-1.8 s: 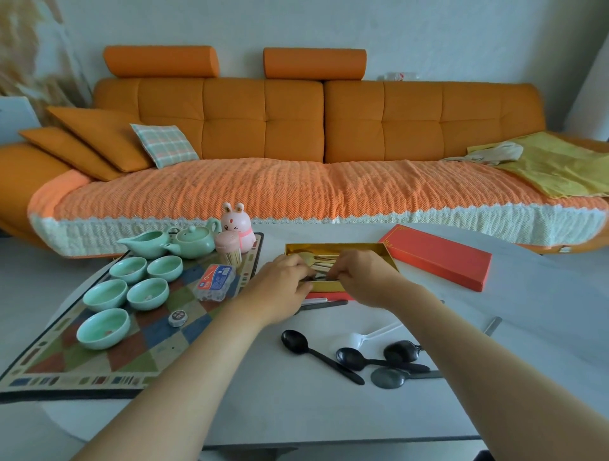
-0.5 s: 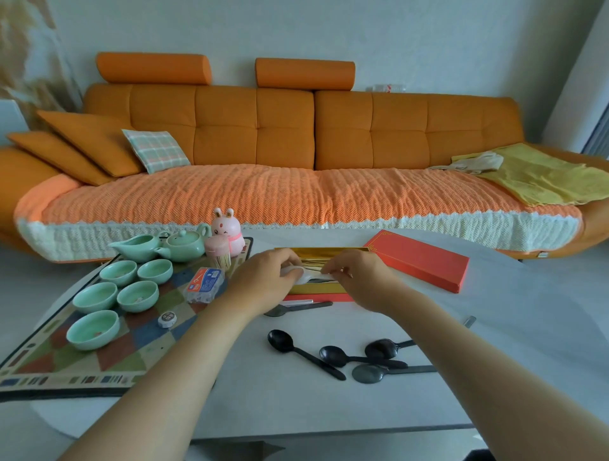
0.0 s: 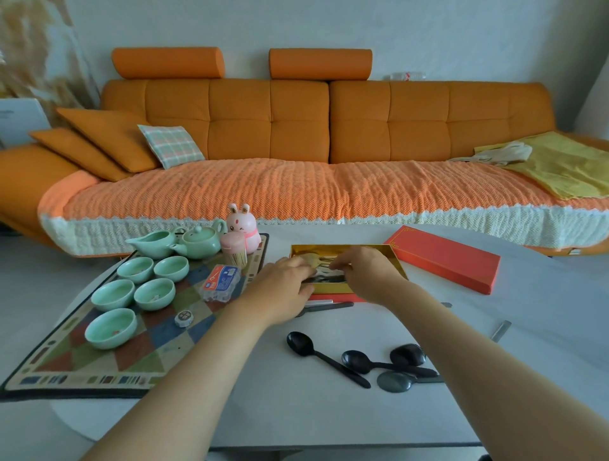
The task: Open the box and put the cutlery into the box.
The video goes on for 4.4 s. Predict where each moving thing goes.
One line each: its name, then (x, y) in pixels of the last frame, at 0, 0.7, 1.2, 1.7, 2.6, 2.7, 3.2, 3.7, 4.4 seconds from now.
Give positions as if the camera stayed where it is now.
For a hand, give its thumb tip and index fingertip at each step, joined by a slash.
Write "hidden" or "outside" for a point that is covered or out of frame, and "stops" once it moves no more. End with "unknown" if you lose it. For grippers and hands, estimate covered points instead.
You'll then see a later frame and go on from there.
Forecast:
white plastic spoon: (325, 273) (320, 271) (320, 271) (330, 267) (348, 260) (347, 260) (330, 267) (340, 267) (345, 268)
dark plastic fork: (322, 307) (322, 307) (317, 316) (320, 270) (331, 278) (331, 278) (331, 278) hidden hidden
clear plastic spoon: (440, 304) (440, 304) (440, 304) (440, 304) (440, 304) (440, 304) (440, 304) (440, 304) (446, 315)
left hand: (315, 281)/(317, 266) (307, 281)/(307, 284) (301, 316)/(310, 302) (292, 258)/(301, 264) (316, 266)/(316, 266) (316, 267)/(317, 267) (316, 266)/(317, 252) (322, 270)/(323, 266) (390, 304)/(398, 301)
right hand: (350, 261)/(331, 264) (343, 275)/(327, 279) (328, 309)/(317, 300) (340, 270)/(326, 268) (359, 265)/(345, 255) (365, 265)/(346, 256) (350, 257)/(329, 259) (348, 268)/(329, 269) (425, 304)/(397, 302)

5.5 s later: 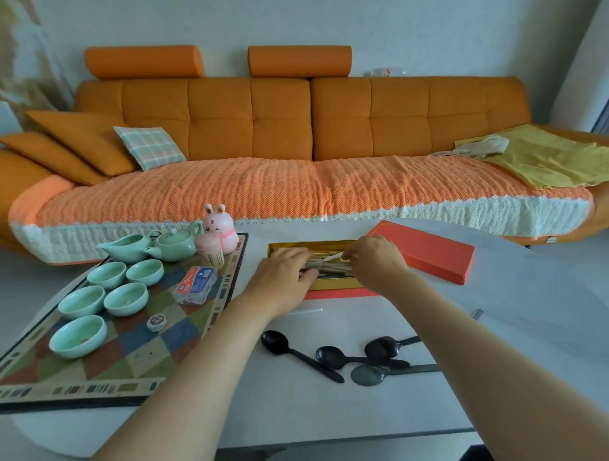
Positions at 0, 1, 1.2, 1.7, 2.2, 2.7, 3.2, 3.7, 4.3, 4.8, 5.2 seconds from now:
white plastic fork: (295, 313) (296, 317) (284, 316) (303, 259) (327, 252) (319, 251) (314, 252) stops
black plastic spoon: (400, 343) (400, 343) (400, 343) (400, 343) (400, 343) (400, 343) (400, 343) (400, 343) (352, 316) (318, 262) (312, 275)
left hand: (315, 265)/(314, 248) (291, 304)/(295, 303) (278, 321)/(285, 312) (289, 257)/(297, 250) (315, 262)/(311, 244) (313, 264)/(307, 244) (306, 269)/(309, 261) (363, 331)/(357, 319) (341, 320)/(345, 305) (302, 261)/(307, 244) (304, 278)/(307, 262)
right hand: (359, 254)/(342, 253) (305, 309)/(298, 308) (308, 303)/(304, 307) (330, 258)/(311, 257) (357, 250)/(337, 245) (329, 260)/(324, 248) (341, 268)/(327, 276) (386, 339)/(364, 336) (357, 313)/(352, 312) (341, 253)/(322, 257) (334, 267)/(312, 277)

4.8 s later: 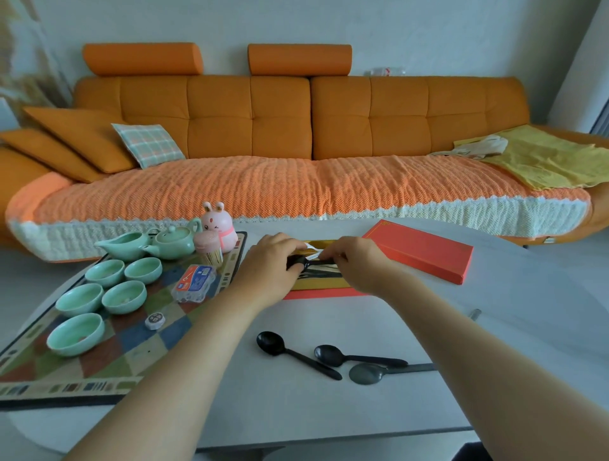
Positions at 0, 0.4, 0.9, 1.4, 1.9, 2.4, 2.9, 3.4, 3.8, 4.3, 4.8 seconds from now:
black plastic spoon: (317, 261) (311, 275) stops
black plastic spoon: (356, 358) (356, 358) (356, 358) (339, 325) (325, 252) (323, 271) (317, 271) (317, 271) hidden hidden hidden
black plastic spoon: (298, 355) (298, 355) (298, 355) (298, 355) (298, 355) (298, 355) (298, 355) (291, 337) (296, 274) (320, 251) (321, 261)
left hand: (301, 260)/(306, 243) (302, 277)/(306, 261) (336, 332)/(327, 318) (321, 319)/(323, 316) (302, 257)/(310, 242) (318, 278)/(318, 253) (299, 289)/(297, 291) (272, 347)/(280, 330) (273, 269)/(281, 265) (317, 266)/(312, 246) (312, 273)/(307, 253)
right hand: (340, 252)/(320, 257) (333, 266)/(311, 276) (333, 317)/(327, 317) (335, 321)/(335, 324) (343, 253)/(326, 252) (331, 257)/(317, 260) (310, 300)/(310, 306) (290, 340)/(296, 338) (314, 271)/(301, 273) (336, 247)/(317, 245) (329, 264)/(316, 269)

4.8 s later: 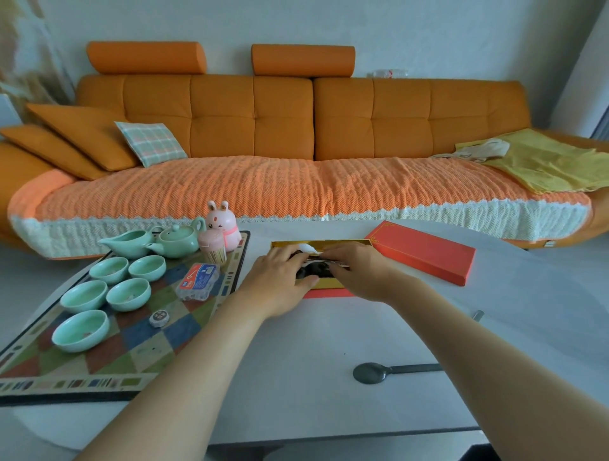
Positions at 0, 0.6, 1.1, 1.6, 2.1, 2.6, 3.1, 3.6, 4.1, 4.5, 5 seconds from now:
gray plastic spoon: (397, 370) (397, 370) (351, 334) (325, 252) (326, 254) (324, 254) (324, 256) (324, 256) (324, 256) hidden hidden
translucent gray spoon: (478, 316) (478, 316) (478, 316) (478, 316) (478, 316) (478, 316) (478, 316) (471, 346) (408, 324) (351, 254) (341, 257)
left hand: (317, 273)/(312, 253) (380, 368)/(368, 344) (346, 338)/(350, 332) (298, 259)/(305, 242) (317, 260)/(312, 239) (318, 261)/(310, 235) (374, 275)/(370, 260) (456, 341)/(442, 317) (392, 319)/(396, 311) (331, 251)/(337, 242) (338, 267)/(330, 248)
right hand: (334, 264)/(320, 269) (384, 366)/(375, 348) (357, 335)/(354, 333) (350, 244)/(333, 246) (359, 246)/(340, 240) (338, 253)/(326, 250) (406, 271)/(380, 279) (454, 341)/(444, 334) (401, 317)/(397, 316) (367, 249)/(355, 249) (359, 252)/(342, 254)

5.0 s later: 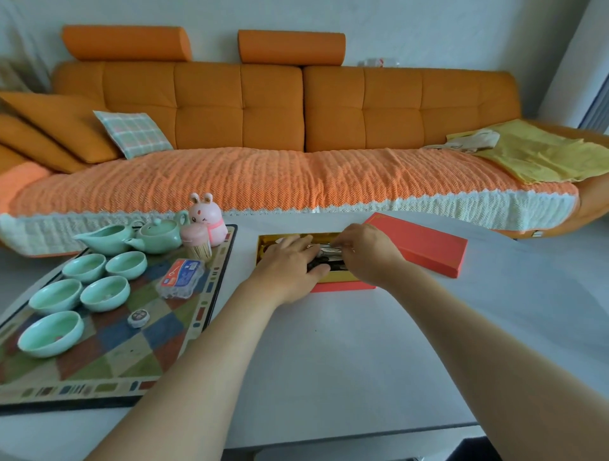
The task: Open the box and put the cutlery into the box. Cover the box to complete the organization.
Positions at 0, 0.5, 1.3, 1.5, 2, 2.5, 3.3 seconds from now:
red box lid: (416, 243) (416, 243) (423, 241) (429, 240) (368, 216) (308, 241) (317, 254)
left hand: (327, 261)/(320, 242) (349, 255)/(345, 231) (403, 238)/(376, 218) (405, 234)/(382, 214) (341, 223)/(327, 199) (275, 270)/(261, 237) (286, 245)/(276, 232)
right hand: (350, 245)/(332, 247) (389, 245)/(373, 236) (448, 265)/(445, 249) (449, 265)/(444, 243) (400, 248)/(389, 220) (352, 265)/(332, 236) (350, 252)/(347, 238)

